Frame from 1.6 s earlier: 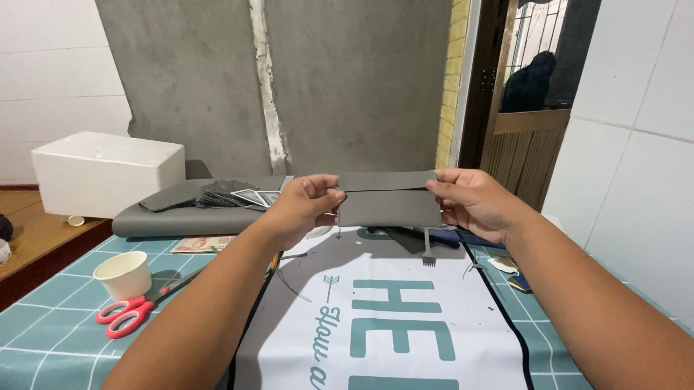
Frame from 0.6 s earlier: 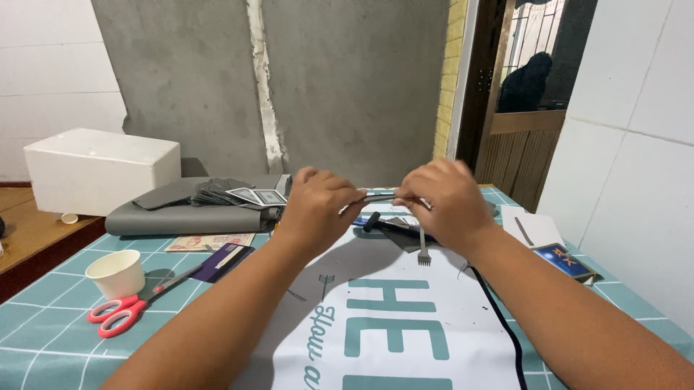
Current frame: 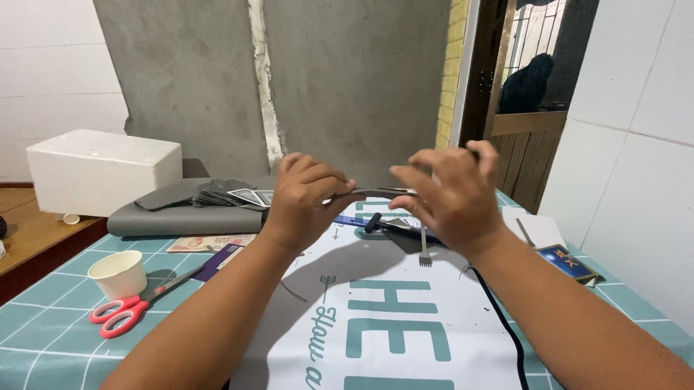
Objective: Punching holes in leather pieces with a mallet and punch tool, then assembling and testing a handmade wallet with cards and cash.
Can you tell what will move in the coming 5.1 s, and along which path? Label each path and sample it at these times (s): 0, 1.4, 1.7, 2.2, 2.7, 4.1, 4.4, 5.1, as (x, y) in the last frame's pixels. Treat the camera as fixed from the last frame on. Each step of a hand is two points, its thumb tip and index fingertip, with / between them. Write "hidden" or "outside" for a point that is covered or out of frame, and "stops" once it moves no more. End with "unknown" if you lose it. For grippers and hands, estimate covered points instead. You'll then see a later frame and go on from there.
gray leather wallet: (374, 193) (363, 213) (380, 207) (381, 211) (381, 219) (387, 178) (385, 181) (378, 185)
left hand: (358, 190)/(352, 189) (328, 161)/(345, 172) (323, 157)/(353, 176) (353, 206)/(361, 180) (354, 191)/(359, 197) (358, 198)/(357, 199) (353, 192)/(354, 179) (390, 212)/(349, 168)
right hand: (388, 198)/(400, 176) (411, 183)/(405, 199) (424, 165)/(421, 189) (406, 211)/(404, 176) (406, 189)/(401, 189) (415, 174)/(414, 172) (411, 182)/(406, 180) (387, 198)/(409, 210)

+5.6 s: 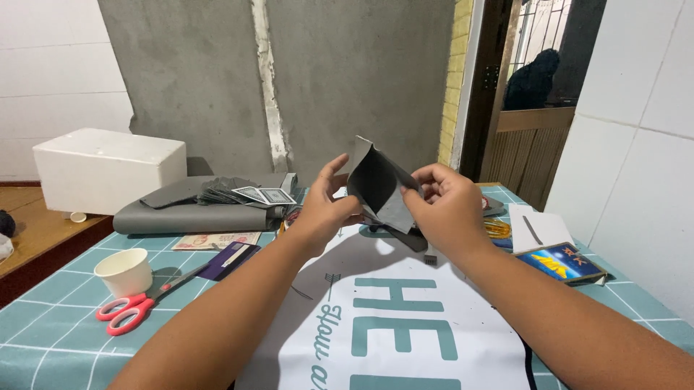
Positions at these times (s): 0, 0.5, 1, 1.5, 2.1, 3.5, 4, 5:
gray leather wallet: (381, 186) (383, 184) (393, 185) (396, 195) (380, 246) (380, 258) stops
pink banknote: (215, 241) (215, 241) (215, 241) (215, 241) (215, 241) (205, 240) (337, 164) (375, 218)
left hand: (372, 204)/(348, 158) (383, 213)/(352, 163) (394, 217)/(364, 152) (361, 202)/(360, 163) (266, 177)/(265, 174) (259, 231)/(258, 227) (314, 152)/(320, 148) (338, 221)/(344, 218)
right hand: (406, 191)/(407, 186) (404, 190)/(396, 190) (395, 197)/(400, 196) (407, 190)/(413, 199) (394, 238)/(401, 213) (397, 242)/(393, 241) (392, 217)/(399, 180) (405, 215)/(403, 207)

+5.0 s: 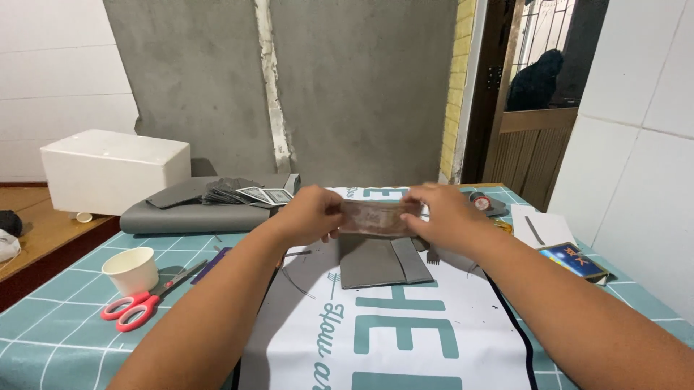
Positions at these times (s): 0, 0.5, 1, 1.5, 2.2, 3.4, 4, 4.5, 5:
gray leather wallet: (382, 262) (382, 262) (375, 265) (362, 203) (376, 188) (388, 196) (388, 201) (391, 202) (369, 192)
pink banknote: (376, 218) (427, 226) (413, 236) (410, 208) (416, 200) (421, 204) (423, 204) (421, 200) (407, 191)
left hand: (339, 220)/(346, 218) (380, 224)/(358, 215) (362, 226)/(351, 213) (339, 166)/(337, 164) (380, 213)/(361, 160) (404, 218)/(370, 158) (403, 225)/(363, 168) (407, 227)/(367, 166) (371, 177)/(361, 168)
right hand: (406, 215)/(405, 207) (411, 214)/(422, 212) (394, 214)/(391, 229) (400, 174)/(401, 197) (405, 166)/(417, 195) (421, 168)/(428, 205) (426, 172)/(433, 204) (421, 169)/(428, 205) (400, 182)/(405, 198)

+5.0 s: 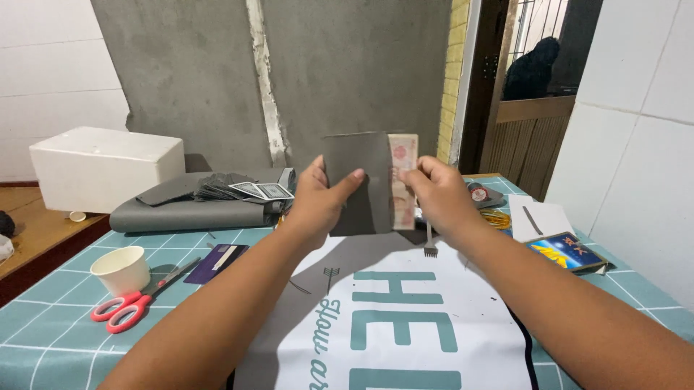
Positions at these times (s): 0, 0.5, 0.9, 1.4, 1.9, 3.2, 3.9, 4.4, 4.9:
gray leather wallet: (363, 184) (363, 188) (375, 196) (378, 198) (346, 170) (401, 221) (389, 209) (387, 206) (390, 165)
left hand: (366, 168)/(356, 160) (368, 176)/(359, 154) (385, 187)/(371, 163) (373, 175)/(373, 168) (337, 146)/(340, 154) (366, 211)/(379, 180) (379, 210)/(383, 208) (377, 212)/(378, 206) (387, 182)/(390, 174)
right hand: (396, 173)/(401, 190) (404, 194)/(400, 193) (384, 200)/(387, 204) (377, 206)/(380, 203) (394, 175)/(403, 169) (407, 201)/(409, 168) (392, 215)/(396, 207) (385, 212)/(389, 210) (403, 172)/(409, 169)

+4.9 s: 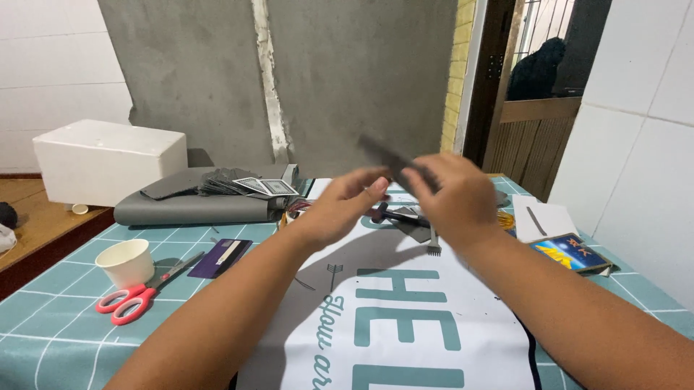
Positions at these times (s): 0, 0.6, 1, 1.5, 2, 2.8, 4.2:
gray leather wallet: (396, 165) (267, 113) (171, 113) (216, 112) (226, 137) (368, 189) (364, 214)
purple plastic card: (220, 258) (220, 258) (220, 258) (235, 265) (311, 215) (400, 158) (383, 290)
left hand: (393, 182)/(395, 174) (255, 126)/(261, 127) (159, 129)/(166, 132) (200, 125)/(193, 124) (198, 131)/(190, 132) (362, 191)/(356, 151) (348, 196)/(355, 176)
right hand: (408, 171)/(415, 169) (375, 228)/(368, 194) (257, 255)/(259, 236) (246, 270)/(259, 253) (274, 220)/(268, 222) (405, 155)/(404, 154) (391, 210)/(395, 207)

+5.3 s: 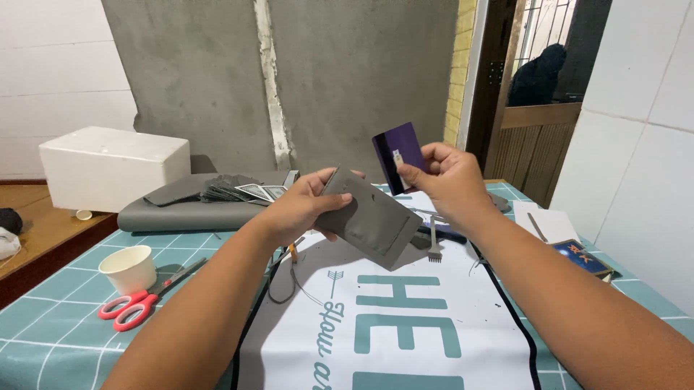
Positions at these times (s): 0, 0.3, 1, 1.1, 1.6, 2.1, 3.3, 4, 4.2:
gray leather wallet: (369, 218) (367, 213) (368, 215) (367, 216) (365, 216) (360, 210) (373, 198) (375, 195) (373, 183)
purple plastic card: (400, 159) (390, 173) (386, 182) (383, 186) (370, 190) (370, 184) (379, 181) hidden hidden
left hand: (353, 199)/(362, 178) (353, 197)/(359, 175) (355, 197)/(360, 177) (353, 198)/(359, 179) (357, 197)/(356, 197) (353, 186)/(350, 187) (361, 185)/(359, 187) (364, 197)/(361, 197) (358, 188)/(358, 183)
right hand: (392, 166)/(405, 164) (383, 185)/(396, 155) (391, 192)/(384, 165) (390, 195)/(378, 173) (390, 201)/(381, 192) (399, 206)/(375, 179) (399, 186)/(401, 173) (391, 191)/(396, 188) (394, 181)/(396, 177)

